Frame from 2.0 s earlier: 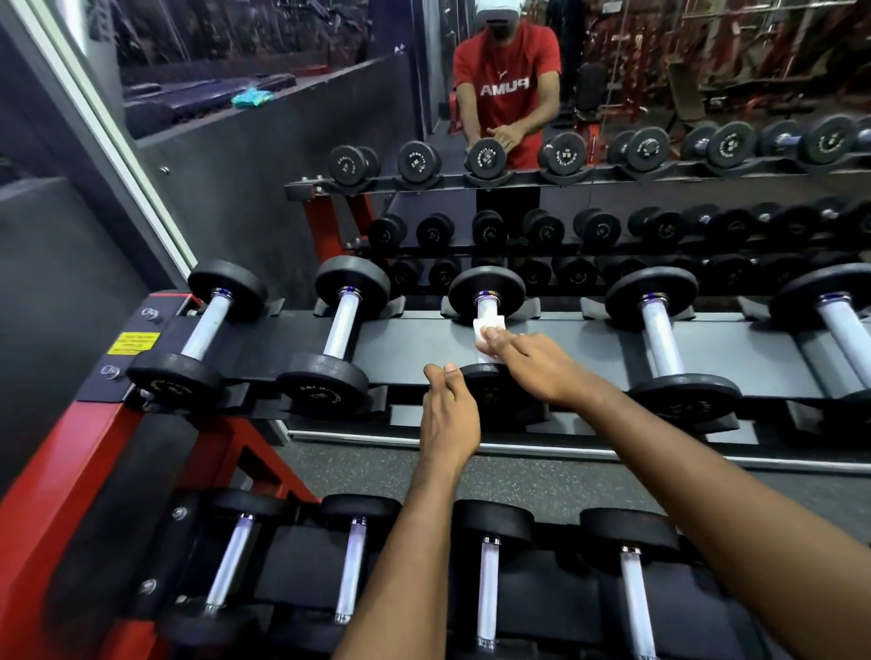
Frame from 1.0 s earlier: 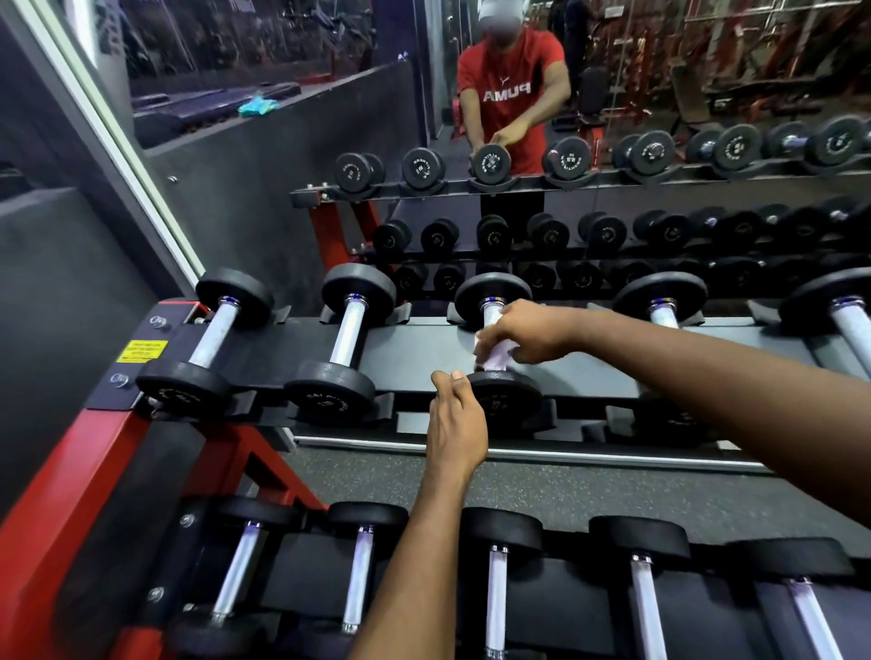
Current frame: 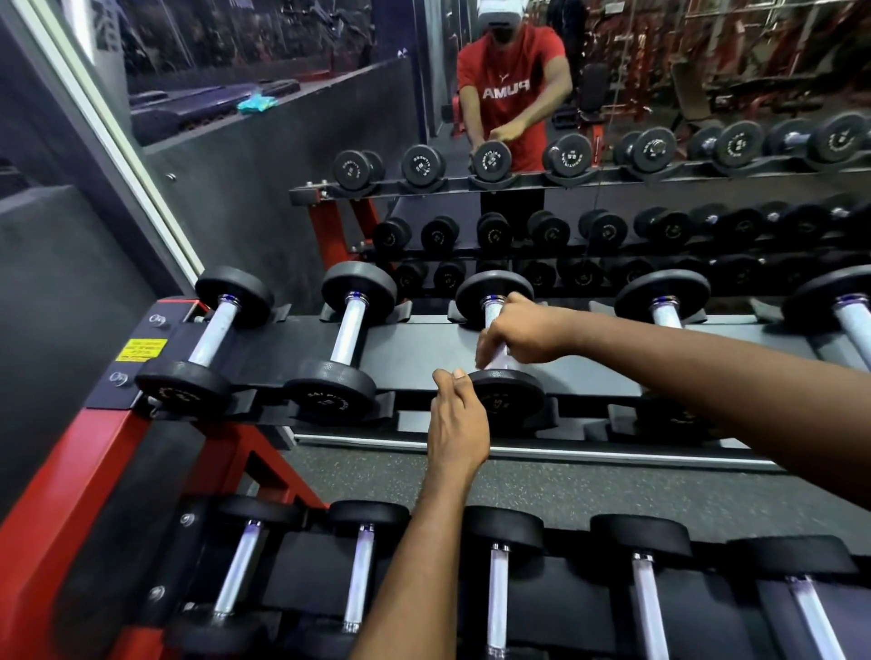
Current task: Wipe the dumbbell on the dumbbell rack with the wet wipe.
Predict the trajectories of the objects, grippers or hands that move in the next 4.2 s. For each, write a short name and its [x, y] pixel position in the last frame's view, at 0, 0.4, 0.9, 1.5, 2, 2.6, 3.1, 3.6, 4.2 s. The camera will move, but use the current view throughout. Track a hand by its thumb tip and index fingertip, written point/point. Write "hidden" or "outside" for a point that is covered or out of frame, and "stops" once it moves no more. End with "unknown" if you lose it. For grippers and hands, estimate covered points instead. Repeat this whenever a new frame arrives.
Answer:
white wet wipe: [498, 357] [493, 315] [497, 321] [506, 344] [507, 346] [488, 334] [501, 339] [498, 346] [504, 312]
right hand: [518, 345]/[477, 363] [538, 347]/[488, 318] [539, 355]/[491, 321] [513, 362]/[499, 340] [499, 347]/[499, 339] [493, 342]/[488, 333] [497, 344]/[495, 333] [487, 339]/[498, 346] [502, 333]/[499, 316]

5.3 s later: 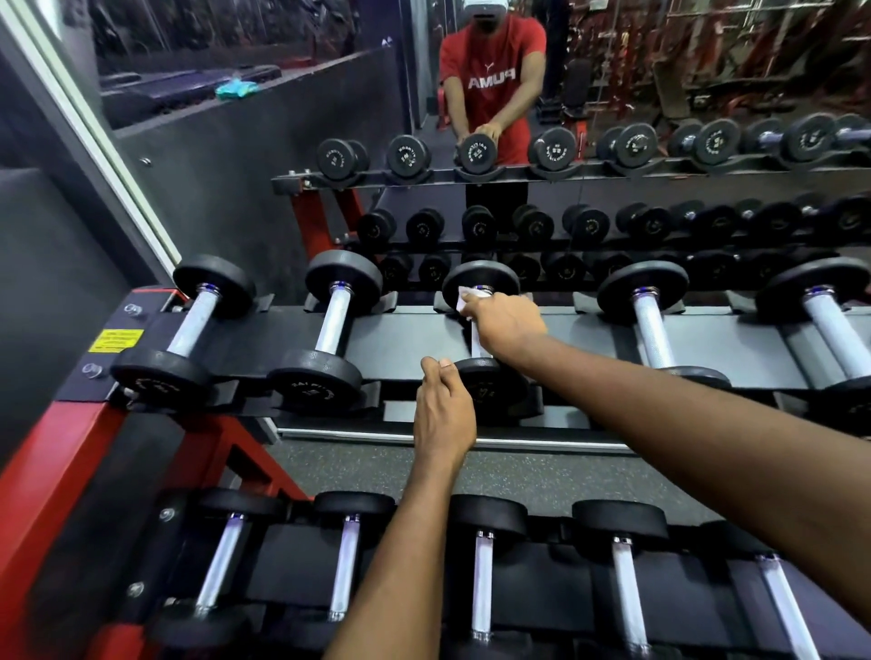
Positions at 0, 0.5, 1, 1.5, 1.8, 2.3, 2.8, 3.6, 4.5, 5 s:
white wet wipe: [470, 299] [493, 297] [479, 313] [480, 316] [478, 317] [481, 318] [481, 303] [490, 339] [488, 340] [528, 330]
right hand: [488, 315]/[463, 306] [496, 310]/[487, 297] [473, 311]/[477, 315] [471, 307]/[471, 318] [468, 307]/[464, 317] [474, 313]/[472, 319] [476, 308]/[483, 299] [471, 311]/[491, 327] [469, 312]/[495, 335] [528, 330]/[522, 326]

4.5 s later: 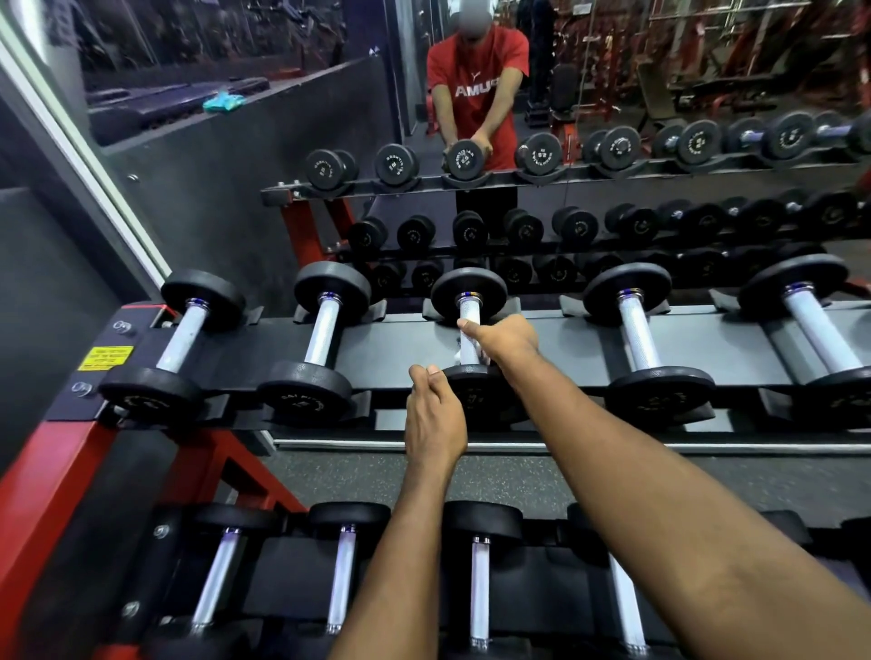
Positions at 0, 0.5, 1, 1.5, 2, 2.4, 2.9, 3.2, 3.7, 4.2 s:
white wet wipe: [476, 346] [514, 335] [644, 327] [735, 361] [708, 360] [688, 359] [666, 359] [671, 359] hidden hidden
left hand: [433, 365]/[438, 384] [431, 364]/[427, 377] [533, 360]/[520, 359] [660, 357]/[626, 373] [639, 358]/[613, 380] [636, 359]/[617, 379] [645, 358]/[623, 379] [642, 360]/[620, 379] [632, 366]/[609, 366] [631, 365]/[612, 372]
right hand: [457, 319]/[483, 341] [514, 336]/[508, 332] [656, 323]/[643, 322] [755, 353]/[735, 354] [684, 360]/[680, 364] [672, 351]/[669, 364] [680, 352]/[670, 368] [684, 351]/[689, 371] [663, 367]/[653, 377] [684, 353]/[682, 373]

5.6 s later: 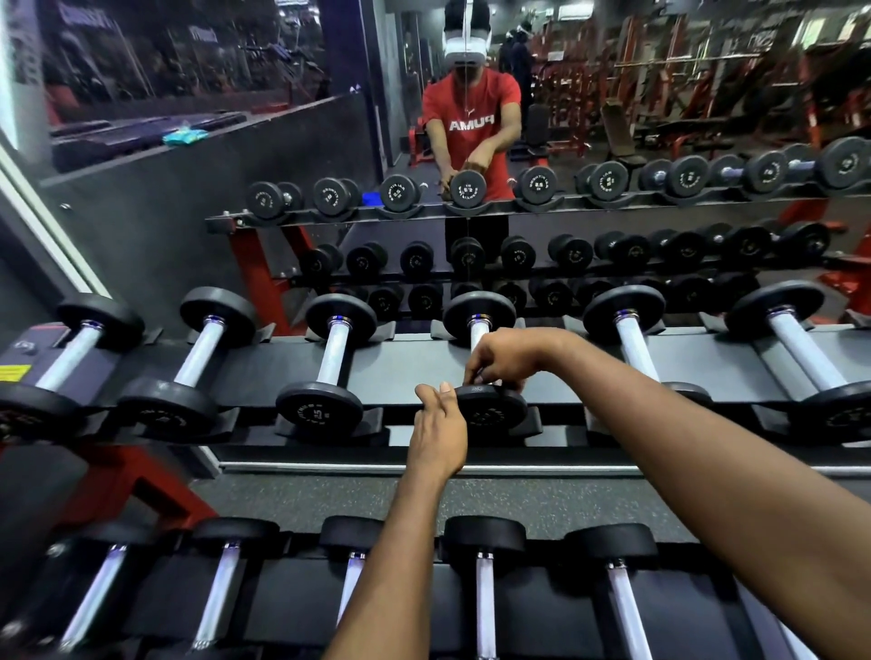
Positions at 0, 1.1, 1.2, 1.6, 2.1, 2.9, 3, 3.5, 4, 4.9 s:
white wet wipe: [479, 373] hidden hidden [468, 379] [532, 392] [496, 377] [498, 379] [503, 379] [507, 372] [488, 357]
right hand: [483, 377]/[468, 391] [478, 381]/[464, 392] [483, 382]/[466, 393] [494, 382]/[473, 389] [537, 380]/[519, 383] [499, 387]/[485, 378] [506, 378]/[496, 370] [516, 373]/[506, 364] [535, 365]/[528, 355] [486, 343]/[505, 384]

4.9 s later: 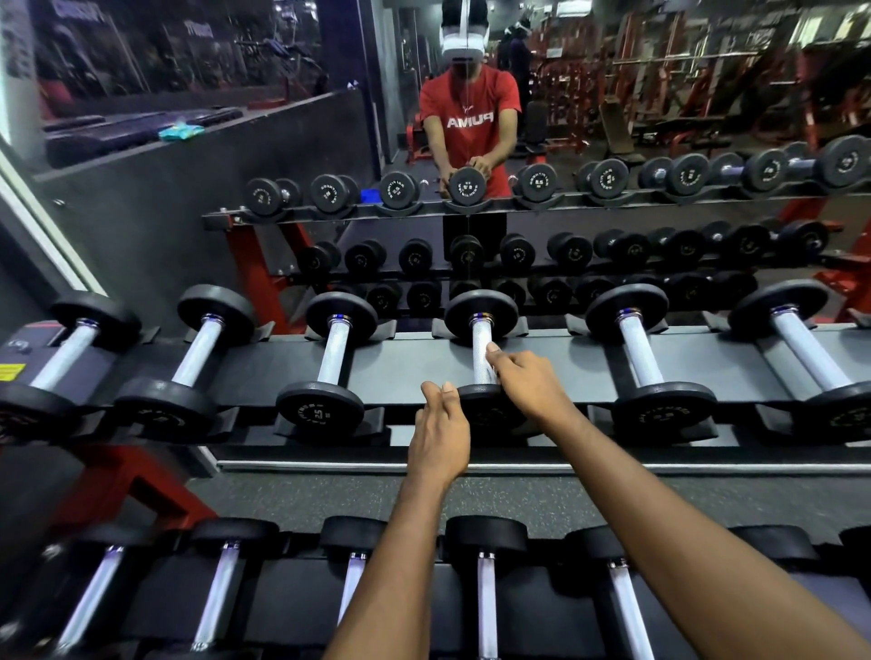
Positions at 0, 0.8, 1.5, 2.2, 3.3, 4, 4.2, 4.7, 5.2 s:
white wet wipe: [491, 357] [482, 356] [467, 367] [480, 369] [467, 350] [480, 347] [487, 336] [479, 371] [480, 375]
right hand: [489, 343]/[509, 384] [479, 355]/[477, 374] [491, 377]/[470, 385] [501, 359]/[470, 381] [496, 350]/[468, 362] [502, 365]/[474, 352] [491, 353]/[478, 343] [478, 361]/[483, 368] [477, 357]/[487, 371]

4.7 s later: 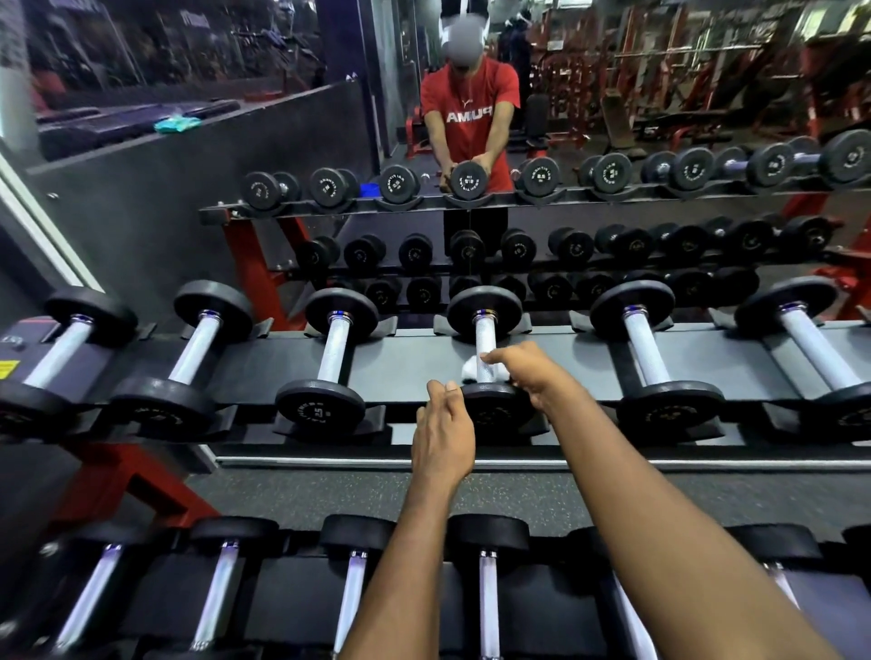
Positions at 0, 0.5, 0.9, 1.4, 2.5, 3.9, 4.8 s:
white wet wipe: [482, 369] [483, 373] [494, 321] [471, 320] [481, 345] [505, 353] [666, 373]
left hand: [453, 380]/[458, 399] [453, 380]/[456, 399] [452, 379]/[457, 399] [451, 381]/[457, 399] [453, 382]/[455, 399] [450, 382]/[455, 400] [554, 390]/[546, 400]
right hand: [481, 359]/[486, 365] [480, 354]/[490, 369] [483, 357]/[486, 319] [458, 351]/[465, 313] [481, 330]/[482, 343] [488, 357]/[505, 361] [665, 371]/[666, 367]

